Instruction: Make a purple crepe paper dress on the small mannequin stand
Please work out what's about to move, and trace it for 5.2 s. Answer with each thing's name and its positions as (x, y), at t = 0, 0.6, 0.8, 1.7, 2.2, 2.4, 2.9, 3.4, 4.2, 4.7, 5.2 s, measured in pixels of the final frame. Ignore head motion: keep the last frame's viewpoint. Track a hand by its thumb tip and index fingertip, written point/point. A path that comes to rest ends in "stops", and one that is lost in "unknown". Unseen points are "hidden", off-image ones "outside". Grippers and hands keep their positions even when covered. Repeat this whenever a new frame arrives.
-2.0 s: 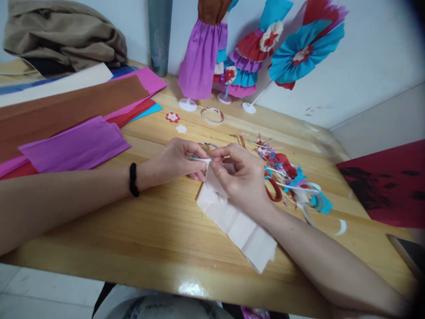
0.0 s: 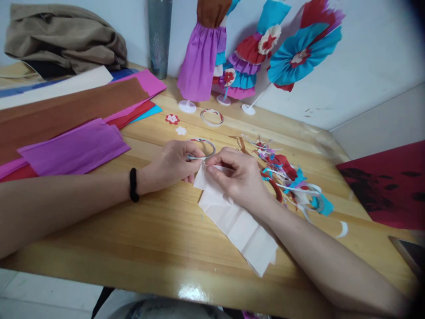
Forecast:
right hand: (209, 166)/(207, 170) (209, 163)/(215, 168) (209, 163)/(215, 168) (209, 163)/(217, 168) (215, 162)/(218, 167) (214, 166)/(216, 169) (214, 165)/(216, 166) (214, 164)/(218, 163) (210, 162)/(211, 156) (217, 158)/(220, 157) (215, 158)/(222, 163)

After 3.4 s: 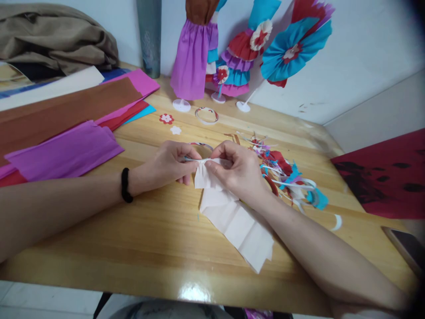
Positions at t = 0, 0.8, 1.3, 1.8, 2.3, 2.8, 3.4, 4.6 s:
right hand: (209, 163)/(213, 163) (204, 162)/(205, 156) (211, 157)/(214, 156) (209, 158)/(216, 162) (206, 163)/(205, 167) (208, 159)/(211, 164) (211, 156)/(214, 162) (205, 158)/(202, 155)

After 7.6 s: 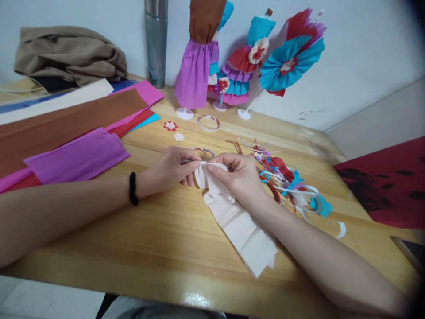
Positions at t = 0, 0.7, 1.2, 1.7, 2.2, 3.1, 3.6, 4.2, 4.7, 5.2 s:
left hand: (201, 164)/(202, 172) (202, 166)/(206, 172) (202, 165)/(207, 171) (199, 162)/(206, 162) (198, 166)/(207, 170) (198, 164)/(202, 173) (199, 165)/(202, 174) (202, 166)/(205, 174) stops
right hand: (205, 166)/(207, 172) (206, 166)/(207, 169) (207, 165)/(208, 170) (213, 172)/(209, 173) (211, 167)/(211, 173) (207, 167)/(203, 171) (205, 168)/(202, 170) stops

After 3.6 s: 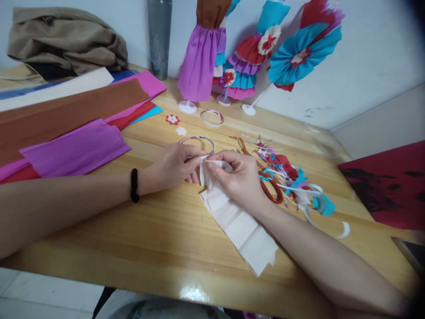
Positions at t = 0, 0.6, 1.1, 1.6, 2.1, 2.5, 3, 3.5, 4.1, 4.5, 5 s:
right hand: (207, 163)/(204, 166) (209, 161)/(212, 165) (209, 161)/(215, 166) (206, 161)/(214, 167) (211, 163)/(213, 168) (209, 164)/(210, 169) (211, 162)/(212, 166) (211, 162)/(215, 166) (214, 159)/(218, 162) (214, 158)/(216, 164) (213, 159)/(213, 163)

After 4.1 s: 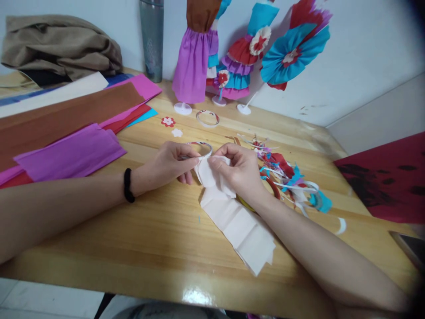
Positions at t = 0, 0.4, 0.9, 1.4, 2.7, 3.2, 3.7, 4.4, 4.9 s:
right hand: (209, 160)/(213, 163) (209, 159)/(211, 165) (208, 160)/(209, 164) (212, 166)/(213, 168) (207, 162)/(213, 166) (207, 163)/(210, 168) (206, 164)/(213, 164) (200, 167)/(214, 157) (210, 156)/(212, 158)

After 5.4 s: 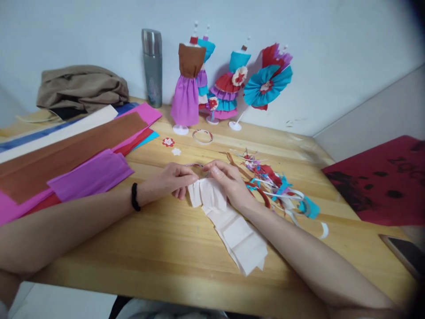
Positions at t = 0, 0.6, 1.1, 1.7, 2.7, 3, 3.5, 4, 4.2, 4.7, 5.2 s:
white crepe paper strip: (219, 209) (223, 206) (228, 199) (244, 179) (235, 175) (231, 179) (230, 176) (229, 176) (228, 177) (227, 180) (227, 180)
thin multicolored hoop: (197, 171) (196, 167) (207, 163) (220, 146) (218, 145) (214, 148) (215, 145) (211, 144) (209, 146) (209, 147) (212, 150)
left hand: (201, 177)/(196, 188) (201, 182)/(195, 192) (206, 179)/(199, 183) (227, 150)/(198, 157) (218, 154)/(201, 162) (211, 154)/(198, 159) (213, 153)/(201, 162) (212, 154)/(201, 162) (211, 155)/(200, 163) (212, 155)/(200, 163) (215, 155)/(205, 166)
right hand: (208, 167)/(206, 175) (209, 173)/(202, 171) (217, 166)/(209, 165) (254, 140)/(230, 146) (224, 150)/(232, 157) (225, 155)/(228, 160) (220, 155)/(224, 160) (220, 156)/(220, 161) (219, 156)/(217, 162) stops

